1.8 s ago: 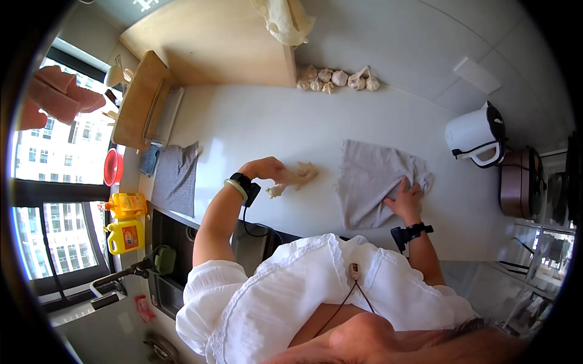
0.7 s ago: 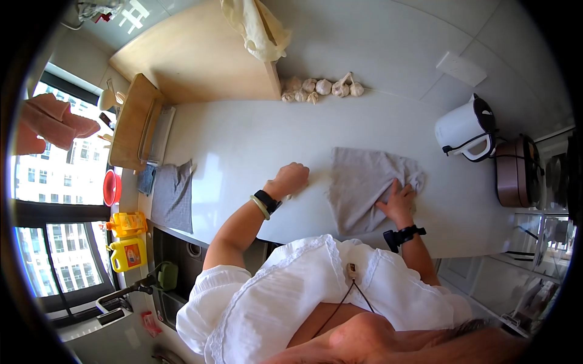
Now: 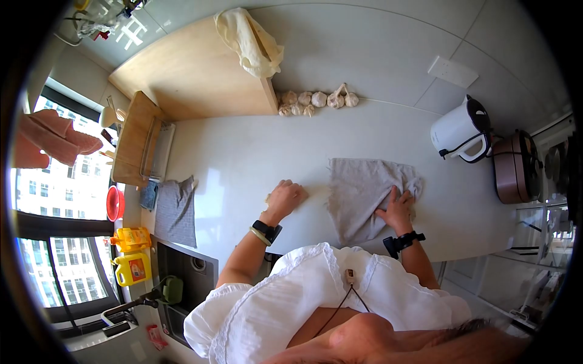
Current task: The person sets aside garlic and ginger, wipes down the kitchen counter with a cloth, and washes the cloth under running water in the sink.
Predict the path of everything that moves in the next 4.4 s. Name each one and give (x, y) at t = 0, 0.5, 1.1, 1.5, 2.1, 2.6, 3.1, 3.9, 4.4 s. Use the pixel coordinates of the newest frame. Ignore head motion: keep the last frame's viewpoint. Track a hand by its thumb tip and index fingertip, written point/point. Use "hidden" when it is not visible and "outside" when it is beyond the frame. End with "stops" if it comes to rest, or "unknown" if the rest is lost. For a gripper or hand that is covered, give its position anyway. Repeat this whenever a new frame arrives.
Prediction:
ginger root: (288, 197) (288, 197) (288, 197) (288, 197) (288, 197) (288, 197) (288, 197) (288, 197) (267, 177)
left hand: (301, 194)/(299, 194) (282, 206)/(282, 203) (261, 229)/(262, 228) (261, 290)/(259, 292) (252, 300)/(251, 301) (260, 291)/(255, 292) (268, 275)/(265, 275) (291, 217)/(286, 192) (267, 188)/(268, 166)
right hand: (379, 212)/(397, 187) (378, 213)/(397, 187) (381, 213)/(396, 186) (371, 195)/(375, 180) (350, 245)/(354, 229) (353, 253)/(357, 238) (371, 249)/(376, 237) (403, 203)/(409, 190) (372, 194)/(389, 180)

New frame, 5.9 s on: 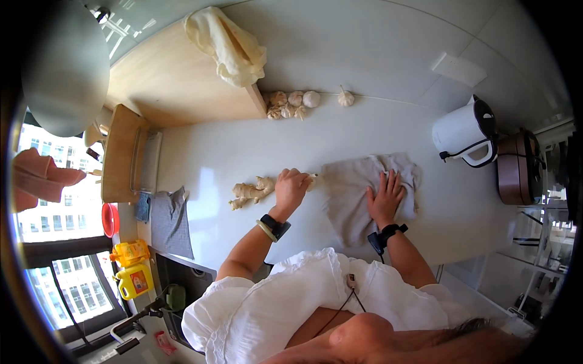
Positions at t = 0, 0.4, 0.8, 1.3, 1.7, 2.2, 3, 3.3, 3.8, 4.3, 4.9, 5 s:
white garlic bulb: (346, 98) (346, 98) (346, 99) (323, 137) (286, 195) (286, 194) stops
small partial garlic bulb: (301, 112) (301, 112) (301, 112) (301, 112) (301, 112) (301, 112) (298, 116) (286, 179) (296, 208) (292, 215) stops
left hand: (310, 179)/(308, 177) (326, 159)/(324, 137) (356, 109)/(348, 90) (320, 157)/(321, 134) (281, 204)/(284, 192) (280, 207)/(283, 195) (281, 222)/(270, 212) (292, 213)/(276, 203) (296, 221)/(282, 204) (299, 216)/(293, 204) stops
right hand: (370, 188)/(385, 173) (371, 188)/(385, 174) (372, 188)/(386, 173) (372, 188)/(385, 173) (370, 188)/(384, 174) (377, 189)/(381, 174) (298, 119)/(302, 120) (295, 179)/(298, 179) (302, 213)/(305, 212) (319, 127)/(314, 107) (312, 107)/(305, 100) (314, 109)/(307, 101)

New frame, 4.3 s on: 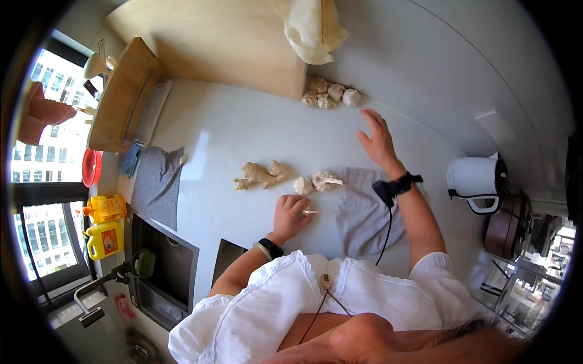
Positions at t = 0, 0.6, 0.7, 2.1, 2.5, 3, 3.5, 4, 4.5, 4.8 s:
round white garlic bulb: (352, 97) (349, 101) (350, 103) (323, 206) stops
small garlic bulb: (324, 101) (324, 101) (324, 101) (324, 101) (329, 110) (343, 198) (340, 200) (336, 225) (280, 290) (246, 326)
left hand: (310, 216)/(308, 202) (309, 215)/(307, 202) (309, 215)/(307, 202) (309, 215)/(307, 202) (309, 215)/(306, 202) (309, 215)/(307, 203) (308, 219)/(305, 199) (324, 249)/(313, 223) (283, 297)/(274, 285) (248, 332)/(241, 323)
right hand: (360, 132)/(363, 111) (351, 107)/(347, 97) (353, 109)/(349, 99) (326, 106)/(322, 95) (337, 116)/(330, 108) (352, 207)/(344, 198) (341, 208)/(345, 194) (333, 238)/(340, 219) (284, 301)/(275, 291) (249, 334)/(240, 327)

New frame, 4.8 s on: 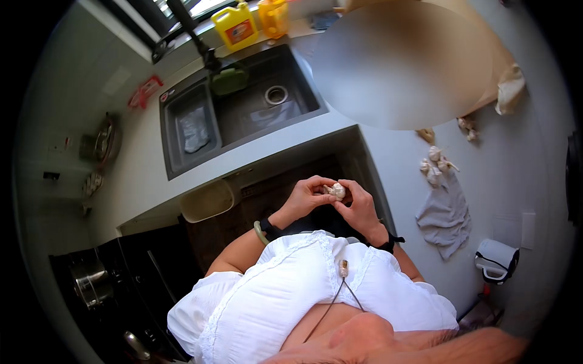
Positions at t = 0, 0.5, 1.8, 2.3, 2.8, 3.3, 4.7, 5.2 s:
small garlic bulb: (336, 191) (208, 198) (212, 196) (211, 196) (216, 197) (211, 196) (300, 195) (444, 202)
left hand: (333, 198)/(334, 185) (210, 199)/(212, 195) (209, 199)/(210, 197) (211, 197)/(213, 193) (208, 193)/(210, 194) (211, 200)/(212, 195) (241, 188)/(248, 181) (390, 96)/(440, 92)
right hand: (334, 200)/(340, 183) (209, 206)/(212, 193) (212, 201)/(217, 194) (212, 202)/(216, 195) (217, 202)/(221, 196) (215, 201)/(218, 195) (304, 196)/(298, 182) (444, 203)/(442, 194)

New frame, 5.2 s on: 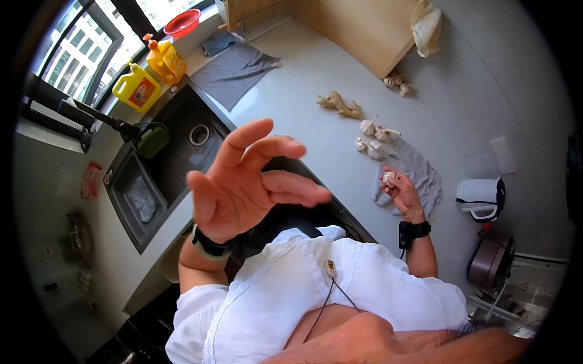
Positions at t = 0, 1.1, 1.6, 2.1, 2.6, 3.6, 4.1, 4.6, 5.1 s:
small garlic bulb: (389, 178) (387, 149) (393, 148) stops
pinkish garlic bulb: (405, 89) (405, 89) (405, 89) (405, 89) (382, 99) (347, 128) stops
tan garlic bulb: (397, 79) (397, 79) (397, 79) (397, 79) (397, 79) (397, 79) (400, 85) (405, 89) (406, 89)
left hand: (185, 174)/(264, 110) outside (361, 87)/(362, 90) (357, 108)/(354, 106) (366, 125)/(360, 105) (350, 135)/(353, 117) stops
right hand: (390, 179)/(385, 169) (388, 149)/(389, 142) (407, 101)/(410, 93) (404, 92)/(407, 85) (390, 111)/(385, 97) (401, 83)/(406, 74) (406, 82)/(406, 81) (411, 86)/(410, 85) (386, 85)/(393, 78)

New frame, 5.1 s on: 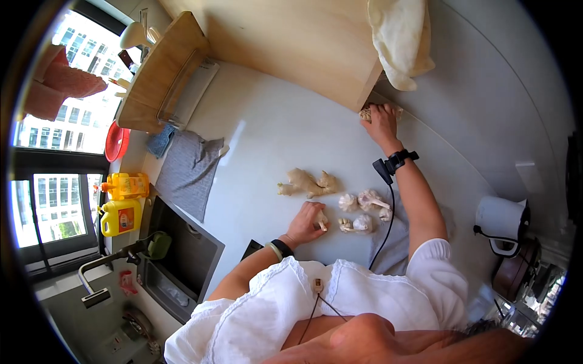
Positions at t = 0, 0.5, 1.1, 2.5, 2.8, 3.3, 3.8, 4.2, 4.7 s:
small brownish garlic bulb: (366, 115) (420, 126) (409, 120) stops
left hand: (327, 225)/(324, 206) (326, 225)/(324, 206) (326, 224)/(324, 206) (296, 215)/(325, 214) (293, 217)/(316, 219) (297, 207)/(310, 207) (297, 202)/(309, 203) (301, 207)/(315, 208) (304, 260)/(319, 260)
right hand: (364, 121)/(371, 106) (412, 125)/(423, 121) (372, 129)/(374, 117) (315, 238)/(312, 235) (313, 235)/(311, 234) (368, 151)/(370, 144) (367, 128)/(369, 126) (379, 153)/(379, 157) (318, 275)/(319, 274)

